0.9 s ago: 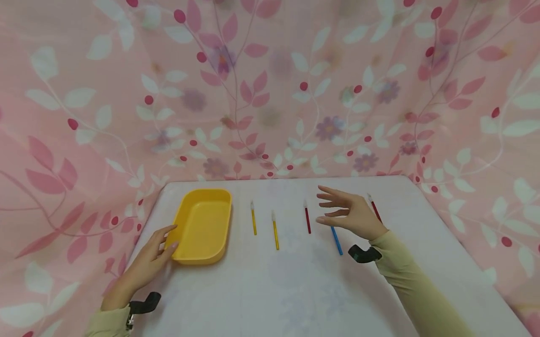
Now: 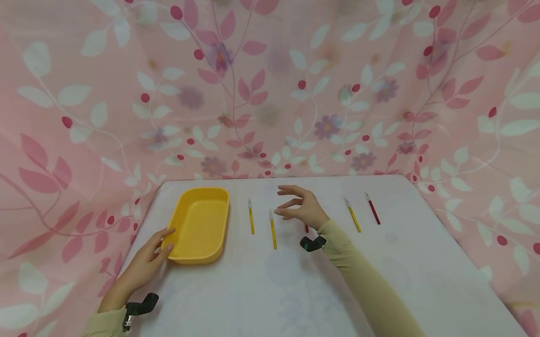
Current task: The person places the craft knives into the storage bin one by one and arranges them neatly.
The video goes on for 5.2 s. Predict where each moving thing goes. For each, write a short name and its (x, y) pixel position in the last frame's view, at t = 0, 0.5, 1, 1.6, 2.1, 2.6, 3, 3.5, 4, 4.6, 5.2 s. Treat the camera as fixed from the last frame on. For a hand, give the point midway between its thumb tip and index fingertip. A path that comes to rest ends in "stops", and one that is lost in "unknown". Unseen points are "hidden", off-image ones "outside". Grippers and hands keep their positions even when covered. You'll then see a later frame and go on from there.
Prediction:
yellow craft knife: (251, 218) (251, 218) (251, 218) (251, 218) (251, 218) (251, 217) (251, 217) (252, 218) (242, 210) (212, 209) (200, 216)
right hand: (275, 200) (257, 203) (250, 206) (244, 208) (242, 209) (241, 212) (242, 211) (245, 209) (234, 200) (205, 199) (193, 207)

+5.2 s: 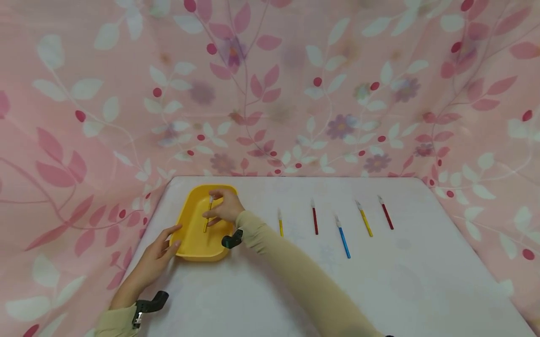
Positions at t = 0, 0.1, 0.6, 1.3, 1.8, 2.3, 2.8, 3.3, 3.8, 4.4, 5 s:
yellow craft knife: (208, 214) (206, 215) (200, 217) (197, 220) (196, 224) stops
right hand: (202, 205) (202, 205) (195, 209) (191, 213) (192, 217) (192, 214) (190, 207) (193, 196) (209, 195) (248, 200) (274, 204)

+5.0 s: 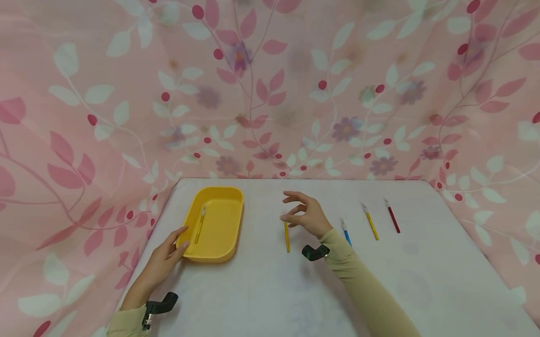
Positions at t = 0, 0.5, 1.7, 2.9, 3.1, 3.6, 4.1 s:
right hand: (279, 206) (286, 216) (279, 222) stops

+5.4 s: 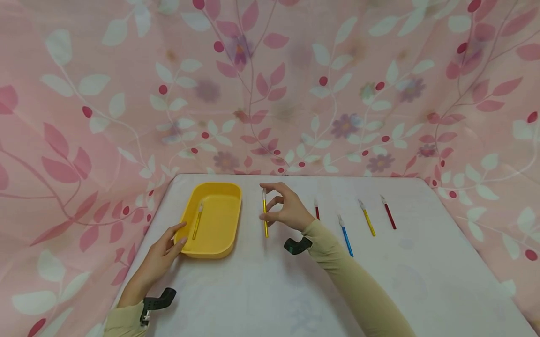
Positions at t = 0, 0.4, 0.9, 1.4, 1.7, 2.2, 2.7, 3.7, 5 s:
yellow craft knife: (265, 214) (256, 210) (252, 208) (242, 205) (234, 204) (225, 203) (219, 204) (204, 212) (203, 216)
right hand: (257, 202) (249, 198) (246, 196) (235, 193) (228, 191) (220, 191) (213, 192) (201, 199) (199, 208)

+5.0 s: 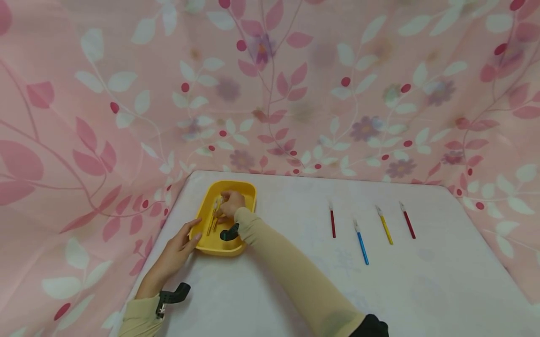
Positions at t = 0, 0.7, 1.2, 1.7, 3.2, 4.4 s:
right hand: (214, 205) (212, 209) (215, 203) (222, 180) (264, 172) (316, 183)

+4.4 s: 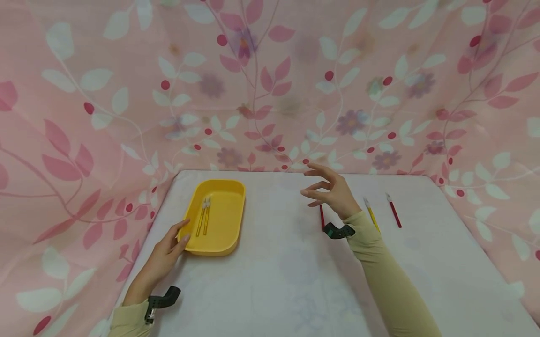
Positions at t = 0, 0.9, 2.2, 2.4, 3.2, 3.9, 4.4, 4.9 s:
right hand: (303, 179) (318, 188) (319, 202) (317, 203) (315, 205) (317, 205) (318, 205) (310, 204)

